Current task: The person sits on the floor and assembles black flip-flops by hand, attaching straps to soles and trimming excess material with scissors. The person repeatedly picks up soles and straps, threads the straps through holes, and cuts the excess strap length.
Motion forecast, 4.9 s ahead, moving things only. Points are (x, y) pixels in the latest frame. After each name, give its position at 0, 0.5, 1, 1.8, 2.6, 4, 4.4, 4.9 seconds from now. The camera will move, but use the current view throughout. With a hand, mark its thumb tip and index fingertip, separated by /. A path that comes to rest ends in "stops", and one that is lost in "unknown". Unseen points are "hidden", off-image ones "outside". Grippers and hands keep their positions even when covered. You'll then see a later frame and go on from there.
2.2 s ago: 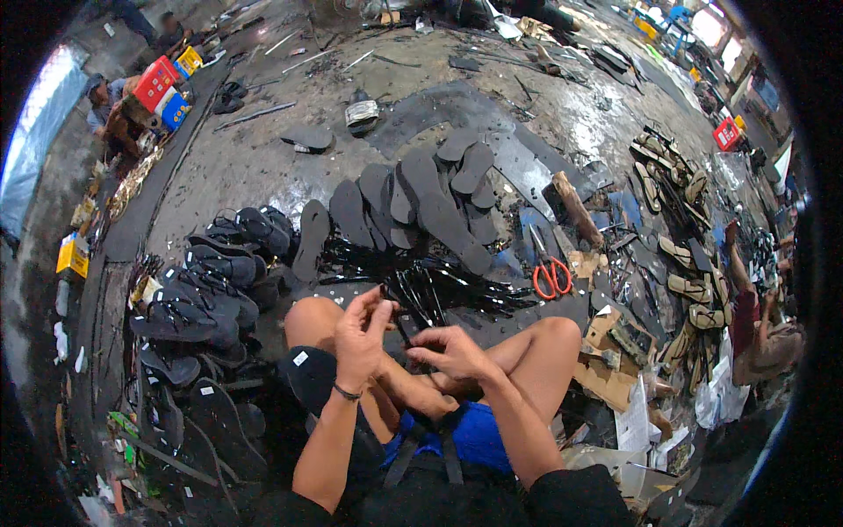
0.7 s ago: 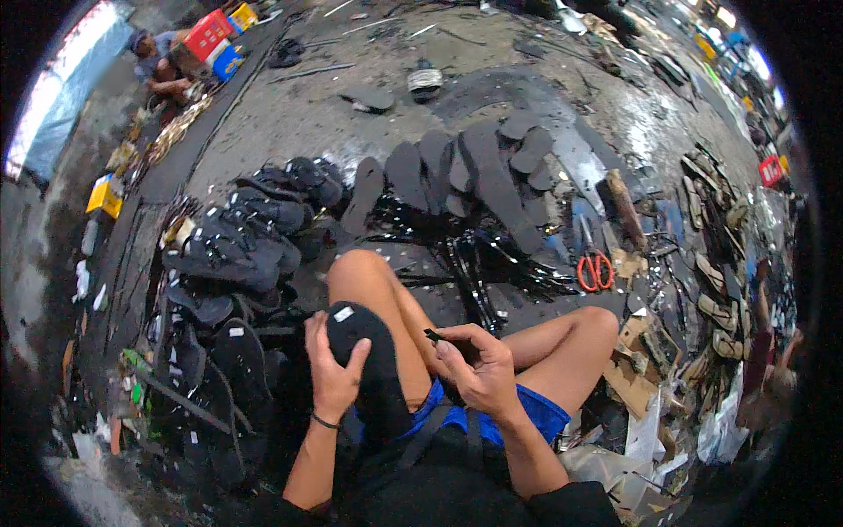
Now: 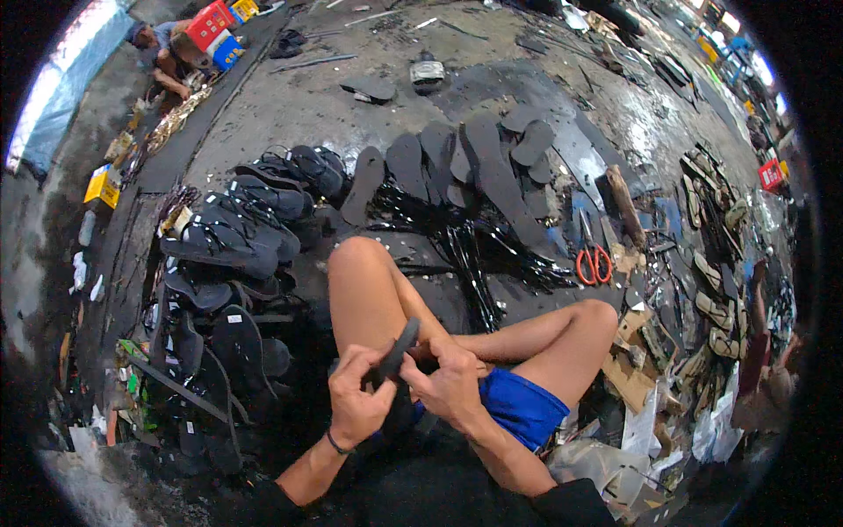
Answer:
black flip-flop sole with white sticker: (393, 362) (409, 370) (438, 377) (419, 298) (431, 300) (411, 371) (417, 373) (391, 356)
glossy black strap: (421, 366) (439, 375) (458, 376) (454, 289) (469, 296) (447, 385) (447, 375) (466, 356)
left hand: (391, 369)/(388, 357) (407, 377)/(409, 354) (436, 392)/(429, 371) (427, 344)/(417, 326) (439, 359)/(431, 341) (423, 389)/(420, 369) (425, 387)/(424, 359) (424, 378)/(425, 356)
right hand: (403, 359)/(413, 352) (431, 378)/(432, 366) (466, 377)/(465, 357) (453, 370)/(455, 364) (460, 357)/(467, 348) (451, 373)/(457, 363) (444, 369)/(450, 352) (436, 371)/(444, 351)

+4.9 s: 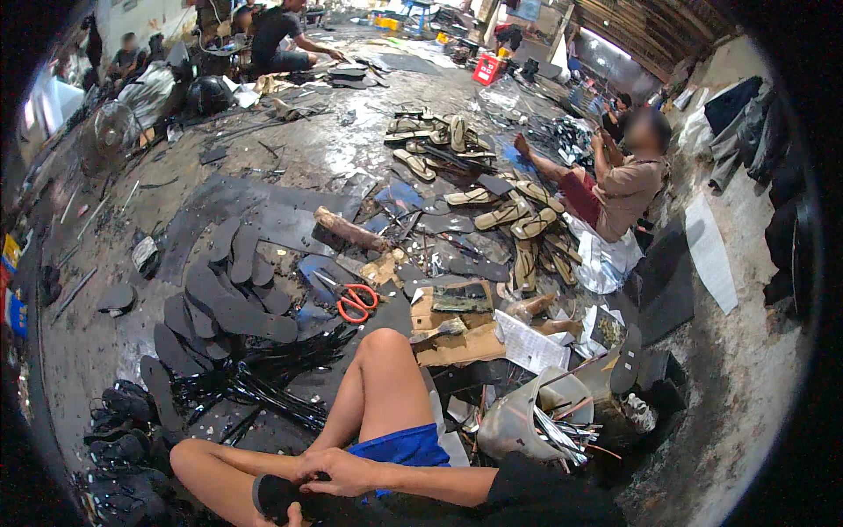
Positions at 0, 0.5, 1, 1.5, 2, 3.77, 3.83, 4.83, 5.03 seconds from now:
black flip-flop sole with white sticker: (279, 501) (315, 449) (315, 454) (130, 413) stops
glossy black strap: (320, 456) (318, 432) (313, 435) (120, 412) stops
black flip-flop sole with white sticker: (250, 319) (250, 319) (250, 319) (242, 315) (236, 509) (238, 525) (238, 525) (246, 508) (249, 501)
glossy black strap: hidden hidden hidden hidden (277, 388) (255, 461) (256, 463) (261, 486) (272, 483)
left hand: (295, 503)/(284, 487) (314, 508)/(310, 488) (305, 483)/(287, 458) (122, 429)/(101, 442) (232, 502)/(186, 491) (235, 462)/(220, 447) (235, 464)/(220, 448) (244, 508)/(218, 498) (263, 505)/(240, 496)
right hand: (302, 490)/(294, 472) (281, 417)/(276, 402) (277, 425)/(269, 410) (278, 333)/(275, 311) (274, 388)/(279, 379) (279, 460)/(272, 451) (279, 466)/(273, 458) (259, 492)/(257, 484) (263, 490)/(263, 479)

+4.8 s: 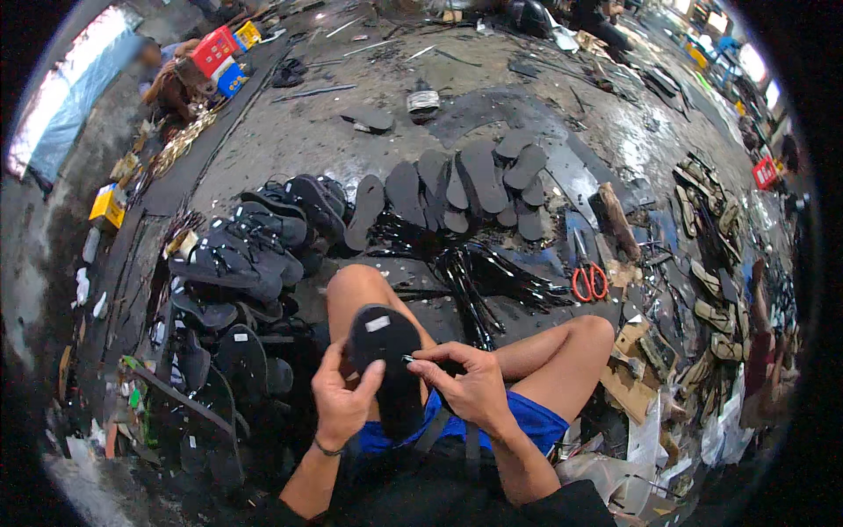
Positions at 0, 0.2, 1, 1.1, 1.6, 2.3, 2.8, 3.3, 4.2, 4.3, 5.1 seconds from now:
black flip-flop sole with white sticker: (390, 369) (407, 367) (410, 370) (409, 363) (426, 377) (423, 362) (409, 299) (418, 309) (422, 352) (423, 353) (413, 386)
glossy black strap: (424, 362) (436, 366) (416, 369) (415, 362) (429, 375) (475, 363) (446, 288) (465, 317) (476, 351) (480, 346) (451, 397)
left hand: (378, 365)/(361, 339) (406, 378)/(391, 355) (407, 375)/(404, 360) (409, 376)/(406, 359) (416, 385)/(417, 365) (381, 404)/(383, 382) (427, 361)/(423, 338) (442, 374)/(401, 324) (393, 390)/(392, 364) (387, 394)/(386, 366) (430, 403)/(431, 396)
right hand: (418, 366)/(420, 357) (422, 366)/(430, 357) (416, 374)/(421, 359) (418, 373)/(422, 357) (440, 382)/(440, 362) (509, 351)/(513, 342) (461, 361)/(462, 357) (448, 365)/(455, 349) (505, 339)/(502, 323) (519, 333)/(513, 320) (460, 396)/(466, 385)

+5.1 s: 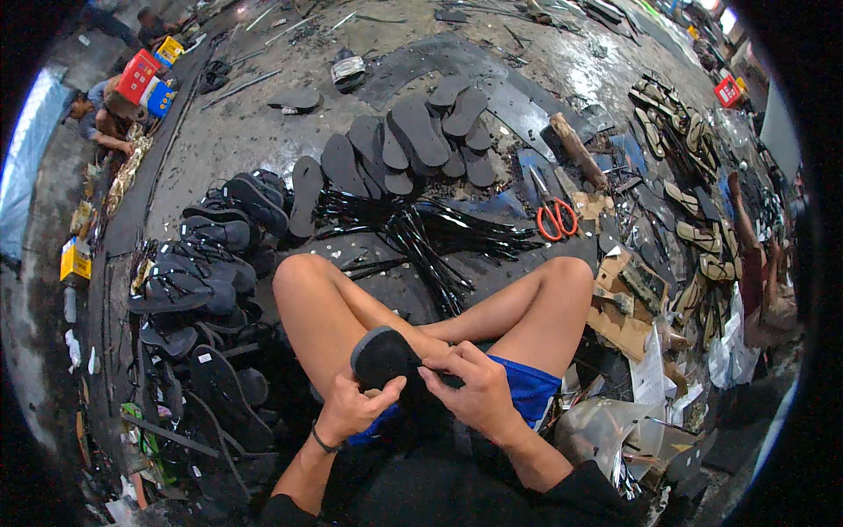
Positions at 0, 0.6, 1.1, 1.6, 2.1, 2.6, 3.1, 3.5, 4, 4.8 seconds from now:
black flip-flop sole with white sticker: (383, 366) (382, 342) (445, 342) (281, 220) (257, 202) stops
glossy black strap: (427, 370) (420, 343) (458, 322) (275, 204) (257, 195) stops
black flip-flop sole with white sticker: (419, 130) (419, 130) (419, 130) (422, 127) (329, 229) (329, 350) (320, 351) (320, 351) (320, 351) (350, 360)
glossy black strap: hidden hidden hidden hidden hidden (444, 244) (442, 287) (422, 316) (402, 324) (389, 352)
left hand: (401, 384)/(400, 376) (368, 354)/(359, 334) (412, 388)/(423, 370) (271, 220)/(255, 209) (302, 232)/(253, 213) (324, 333)/(289, 304) (417, 255)/(402, 219) (397, 276)/(387, 246) (402, 324)/(393, 295) (356, 370)/(342, 352)
right hand: (429, 372)/(433, 359) (440, 356)/(455, 325) (445, 292)/(444, 273) (422, 172)/(440, 142) (391, 253)/(385, 248) (445, 237)/(447, 230) (467, 307)/(459, 288) (439, 340)/(430, 323) (415, 334)/(412, 310) (374, 356)/(380, 342)

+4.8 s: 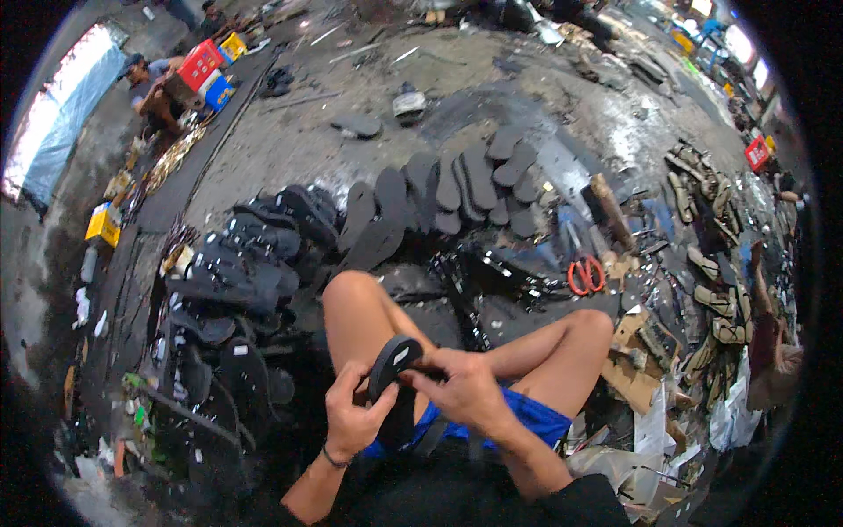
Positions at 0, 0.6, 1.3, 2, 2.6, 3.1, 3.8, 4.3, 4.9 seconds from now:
black flip-flop sole with white sticker: (393, 375) (395, 385) (415, 376) (403, 377) (391, 350) (372, 272) (349, 86) outside hidden
glossy black strap: (424, 374) (419, 379) (442, 370) (488, 352) (463, 301) (473, 230) (387, 70) outside outside
left hand: (390, 387)/(381, 369) (395, 394)/(389, 373) (413, 396)/(409, 365) (366, 417)/(372, 388) (412, 395)/(404, 363) (406, 357)/(376, 308) (364, 122)/(359, 119) outside unknown
right hand: (411, 376)/(417, 365) (403, 391)/(407, 378) (434, 373)/(439, 364) (520, 340)/(520, 341) (442, 380)/(459, 366) (440, 336)/(464, 336) (385, 108)/(386, 114) outside unknown

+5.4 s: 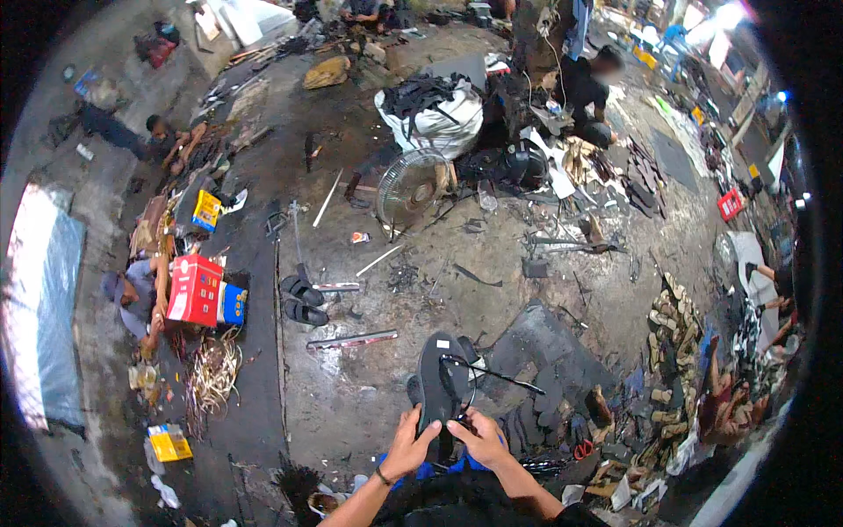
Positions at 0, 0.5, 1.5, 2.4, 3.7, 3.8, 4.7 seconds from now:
black flip-flop sole with white sticker: (443, 393) (485, 307) (452, 330) (519, 431) outside outside (572, 469)
glossy black strap: (474, 373) (509, 296) (470, 326) (506, 449) outside outside (576, 464)
metal cage floor fan: (415, 192) (415, 192) (413, 196) hidden (441, 199) stops
left hand: (437, 423)/(429, 410) (369, 278)/(365, 279) (395, 263)/(387, 263) (495, 429)/(506, 419) outside outside (561, 481)/(557, 471)
right hand: (448, 427)/(453, 416) (485, 319)/(485, 322) (441, 338)/(443, 342) (500, 467)/(519, 486) outside outside (576, 458)/(579, 452)

